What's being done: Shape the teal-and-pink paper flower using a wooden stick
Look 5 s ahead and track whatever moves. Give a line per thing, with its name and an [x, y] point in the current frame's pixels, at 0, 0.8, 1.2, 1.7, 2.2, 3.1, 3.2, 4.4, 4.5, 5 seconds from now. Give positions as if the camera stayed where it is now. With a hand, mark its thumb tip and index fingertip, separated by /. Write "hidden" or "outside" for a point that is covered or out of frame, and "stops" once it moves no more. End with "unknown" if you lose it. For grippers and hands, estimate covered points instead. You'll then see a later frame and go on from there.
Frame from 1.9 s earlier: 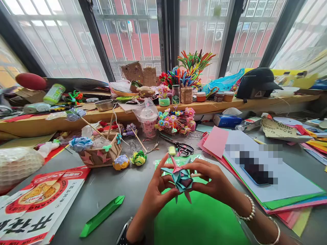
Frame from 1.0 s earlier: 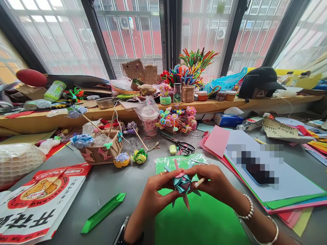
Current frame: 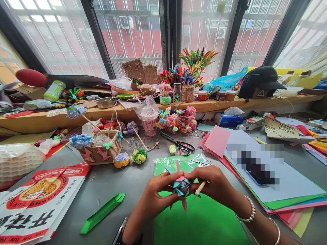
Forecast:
teal-and-pink paper flower: [181, 186] [180, 186] [181, 186] [176, 180] [173, 181] [177, 170] [177, 170] [178, 167] [179, 167] [177, 170]
left hand: [183, 196]/[184, 173] [183, 197]/[183, 174] [183, 196]/[184, 174] [179, 189]/[179, 168] [181, 188]/[178, 173] [174, 178]/[172, 181] [174, 177]/[172, 180] [172, 174]/[173, 175] [171, 172]/[174, 177] [174, 175]/[174, 181]
right hand: [186, 189]/[185, 182] [187, 187]/[183, 182] [188, 187]/[185, 182] [189, 182]/[181, 171] [187, 179]/[184, 180] [187, 181]/[188, 185] [186, 181]/[188, 186] [188, 176]/[189, 184] [188, 174]/[190, 183] [185, 181]/[184, 184]

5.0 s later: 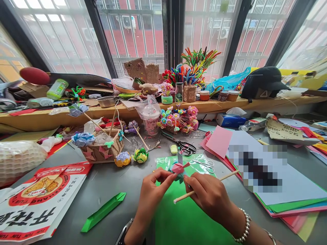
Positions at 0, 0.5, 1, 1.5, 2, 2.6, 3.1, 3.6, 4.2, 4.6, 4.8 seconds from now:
thin wooden stick: [206, 186] [207, 188] [207, 186] [214, 176] [210, 183] [206, 190] [206, 191] [206, 191] [204, 173] [205, 179] [205, 179]
left hand: [176, 175]/[175, 181] [173, 175]/[173, 180] [172, 175]/[170, 179] [177, 182]/[172, 178] [173, 175]/[173, 179] [174, 173]/[170, 182] [173, 173]/[169, 182] [173, 172]/[169, 182] [176, 176]/[172, 166] [171, 176]/[168, 165] [173, 182]/[165, 163]
right hand: [187, 181]/[186, 184] [188, 183]/[187, 188] [189, 181]/[188, 188] [192, 172]/[190, 173] [181, 191]/[183, 178] [187, 187]/[181, 186] [186, 187]/[181, 186] [185, 188]/[182, 187] [197, 169]/[193, 169] [196, 173]/[187, 172] [196, 174]/[187, 172]

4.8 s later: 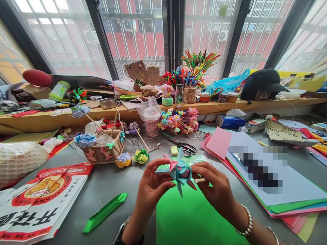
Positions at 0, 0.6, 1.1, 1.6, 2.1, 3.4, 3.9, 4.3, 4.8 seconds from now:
teal-and-pink paper flower: [180, 171] [178, 178] [178, 176] [181, 183] [180, 177] [179, 164] [181, 168] [183, 171] [184, 172]
thin wooden stick: [205, 180] [205, 188] [204, 183] [205, 183] [206, 182] [207, 181] [216, 171] [215, 174] [212, 174]
left hand: [174, 182]/[166, 163] [179, 192]/[170, 167] [179, 189]/[174, 167] [181, 194]/[178, 174] [180, 196]/[175, 162] [173, 171]/[166, 160] [175, 174]/[170, 160] [176, 176]/[173, 162] [177, 178]/[175, 163]
right hand: [196, 174]/[187, 173] [192, 182]/[185, 179] [190, 184]/[183, 179] [191, 185]/[188, 188] [189, 184]/[190, 185] [187, 183]/[190, 180] [196, 174]/[193, 171] [195, 176]/[190, 172] [193, 179]/[191, 178]

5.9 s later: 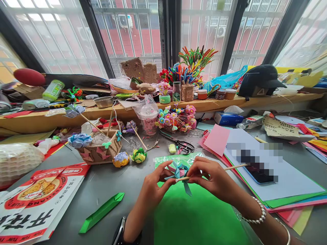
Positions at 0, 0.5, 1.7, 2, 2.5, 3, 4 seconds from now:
thin wooden stick: [211, 172] [205, 173] [203, 174] [202, 169] [207, 175] [207, 178] [203, 172]
left hand: [175, 178]/[173, 162] [178, 180]/[181, 175] [176, 179]/[179, 178] [176, 178]/[179, 177] [180, 182]/[179, 179] [178, 181]/[180, 180] [173, 175]/[179, 174]
right hand: [189, 180]/[189, 180] [184, 175]/[184, 180] [184, 178]/[183, 181] [187, 176]/[181, 177] [188, 180]/[187, 182] [186, 180]/[184, 181] [183, 176]/[181, 178]

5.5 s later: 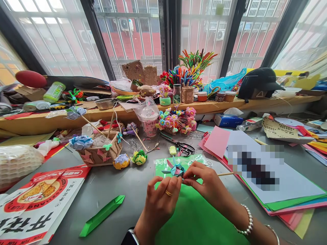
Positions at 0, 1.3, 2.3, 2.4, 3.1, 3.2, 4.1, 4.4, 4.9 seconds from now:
left hand: [178, 183]/[184, 180] [181, 180]/[170, 157] [176, 178]/[170, 164] [174, 178]/[177, 172] [174, 180]/[181, 177] [173, 180]/[182, 177] [180, 184]/[169, 158] [181, 182]/[171, 163] [184, 180]/[171, 165]

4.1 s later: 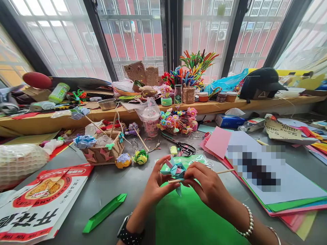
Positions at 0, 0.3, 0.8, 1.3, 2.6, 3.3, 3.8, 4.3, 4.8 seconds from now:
teal-and-pink paper flower: [177, 173] [177, 173] [176, 172] [177, 173] [177, 172] [181, 177] [181, 177] [181, 178] [183, 183]
thin wooden stick: [201, 176] [201, 176] [203, 176] [202, 176] [206, 172] [208, 187] [203, 183] [202, 184] [204, 178]
left hand: [180, 184]/[170, 157] [182, 181]/[172, 163] [185, 179]/[172, 165] [187, 180]/[174, 166] [185, 180]/[169, 164] [176, 175]/[177, 169] [180, 176]/[179, 170] [181, 178]/[178, 172] [175, 186]/[175, 170]
right hand: [187, 177]/[186, 182] [188, 176]/[186, 180] [187, 176]/[186, 180] [189, 175]/[186, 179] [193, 172]/[193, 166] [194, 184]/[187, 183] [189, 181]/[189, 185] [191, 180]/[188, 182] [190, 191]/[185, 174]

